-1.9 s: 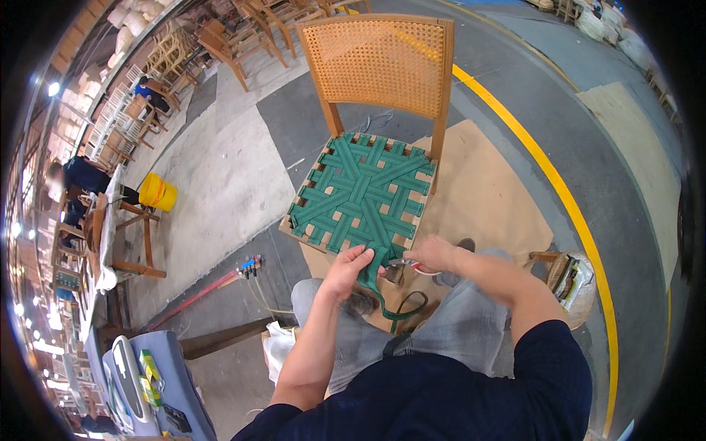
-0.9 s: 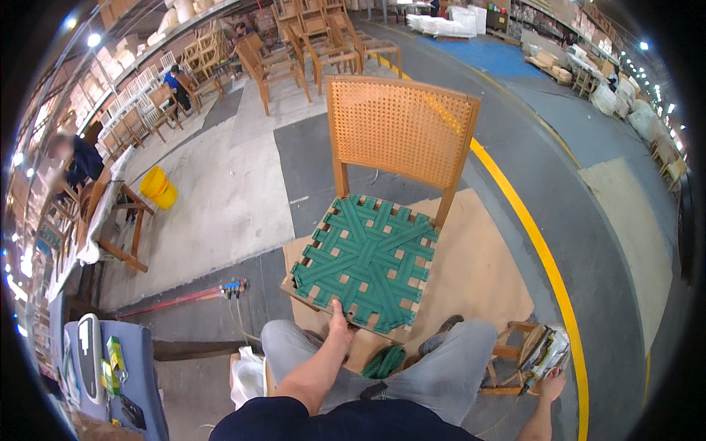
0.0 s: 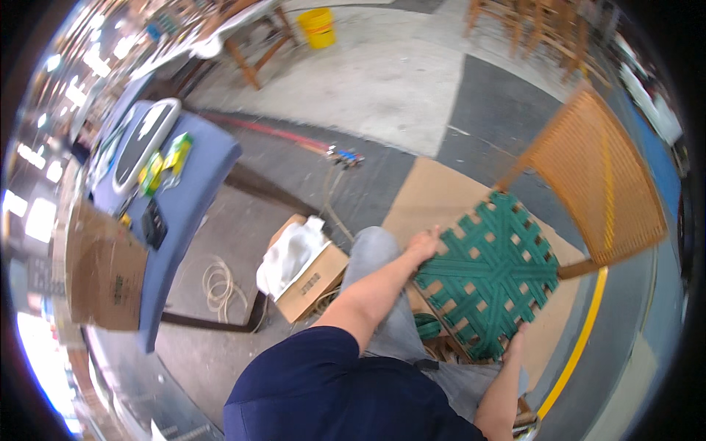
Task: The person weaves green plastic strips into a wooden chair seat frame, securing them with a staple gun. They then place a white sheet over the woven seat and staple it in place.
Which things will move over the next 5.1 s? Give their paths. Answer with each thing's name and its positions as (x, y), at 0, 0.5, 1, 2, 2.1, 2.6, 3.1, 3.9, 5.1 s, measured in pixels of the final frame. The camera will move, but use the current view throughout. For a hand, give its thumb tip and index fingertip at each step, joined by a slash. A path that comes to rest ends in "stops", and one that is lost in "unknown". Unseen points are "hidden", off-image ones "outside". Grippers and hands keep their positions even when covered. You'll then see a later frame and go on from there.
wooden chair with cane back and green woven seat: (518, 254) (503, 218) (533, 231) (530, 231) (530, 239) (526, 235) (519, 226) (517, 210) (517, 210)
white fabric sheet: (289, 254) (289, 254) (289, 254) (288, 252) (286, 246) (267, 237) (250, 201) (461, 195) (472, 109)
left hand: (439, 223)/(432, 231) (418, 229)/(416, 223) (279, 286)/(281, 288) (258, 262)/(259, 265) (253, 265)/(254, 268) (239, 244)/(243, 246) (235, 228)/(243, 230) (447, 193)/(433, 178) (342, 62)/(351, 62)
right hand: (528, 319)/(516, 316) (539, 282)/(531, 282) (542, 305)/(537, 314) (529, 304)/(537, 312) (525, 302)/(533, 310) (522, 304)/(530, 311) (522, 309)/(532, 307) (524, 191)/(526, 181) (594, 135)/(595, 131)

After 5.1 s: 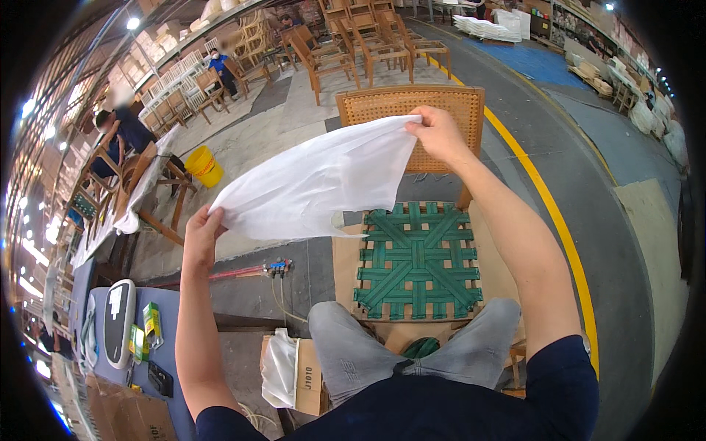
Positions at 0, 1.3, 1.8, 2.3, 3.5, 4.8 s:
white fabric sheet: (320, 182) (535, 252) (431, 257) (420, 263) (423, 266) (429, 264)
left hand: (225, 206)/(231, 202) (472, 200)/(475, 199) (372, 218)/(376, 221) (358, 256)/(355, 255) (463, 322)/(470, 297) (477, 311)/(482, 289)
right hand: (409, 124)/(410, 120) (555, 325)/(559, 316) (393, 318)/(391, 316) (389, 313)/(389, 302) (475, 305)/(480, 306) (575, 369)/(582, 364)

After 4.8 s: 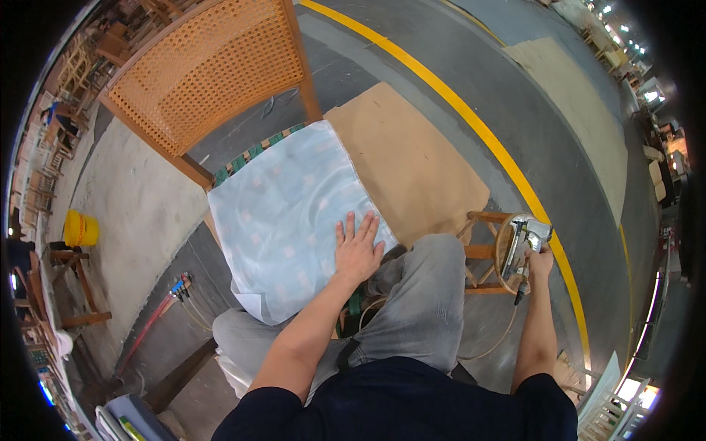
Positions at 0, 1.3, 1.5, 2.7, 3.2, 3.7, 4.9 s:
pneumatic staple gun: (526, 243) (416, 237) (418, 225) (401, 193) (388, 177) (381, 180) (361, 153)
left hand: (381, 243)/(374, 216) (384, 246)/(375, 215) (378, 236)/(372, 208) (354, 205)/(351, 181) (348, 179)/(344, 158) (344, 178)/(337, 157) (333, 164)/(331, 145)
right hand: (528, 252)/(534, 243) (427, 240)/(395, 230) (422, 238)/(397, 219) (404, 208)/(379, 188) (392, 189)/(366, 171) (387, 188)/(361, 175) (370, 164)/(346, 150)

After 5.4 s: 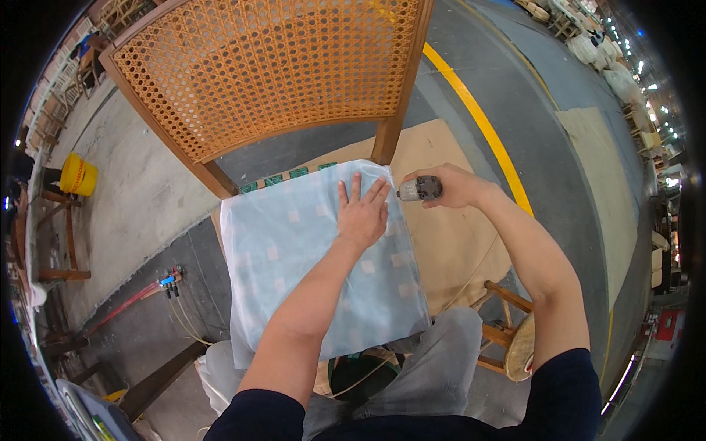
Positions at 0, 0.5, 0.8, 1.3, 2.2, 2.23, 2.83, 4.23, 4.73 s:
wooden chair with cane back and green woven seat: (300, 176) (300, 176) (300, 176) (300, 176) (300, 176) (300, 176) (300, 176) (295, 158) (300, 152)
white fabric sheet: (320, 259) (320, 259) (321, 259) (321, 256) (319, 260) (318, 260) (317, 256) (328, 218) (325, 218)
pneumatic staple gun: (424, 189) (422, 188) (421, 176) (425, 176) (417, 172) (416, 172) (432, 173) (503, 362) (504, 348)
left hand: (384, 205)/(388, 181) (381, 199)/(380, 179) (380, 197)/(384, 177) (378, 192)/(381, 170) (380, 194)/(385, 170) (380, 194)/(385, 170) (372, 185)/(374, 160) (291, 282)/(292, 283) (328, 311)/(332, 313)
right hand: (428, 208)/(407, 182) (423, 206)/(407, 181) (422, 198)/(418, 181) (413, 189)/(417, 184) (406, 185)/(410, 178) (406, 186)/(410, 179) (418, 186)/(421, 172) (486, 374)/(511, 337) (486, 361)/(510, 324)

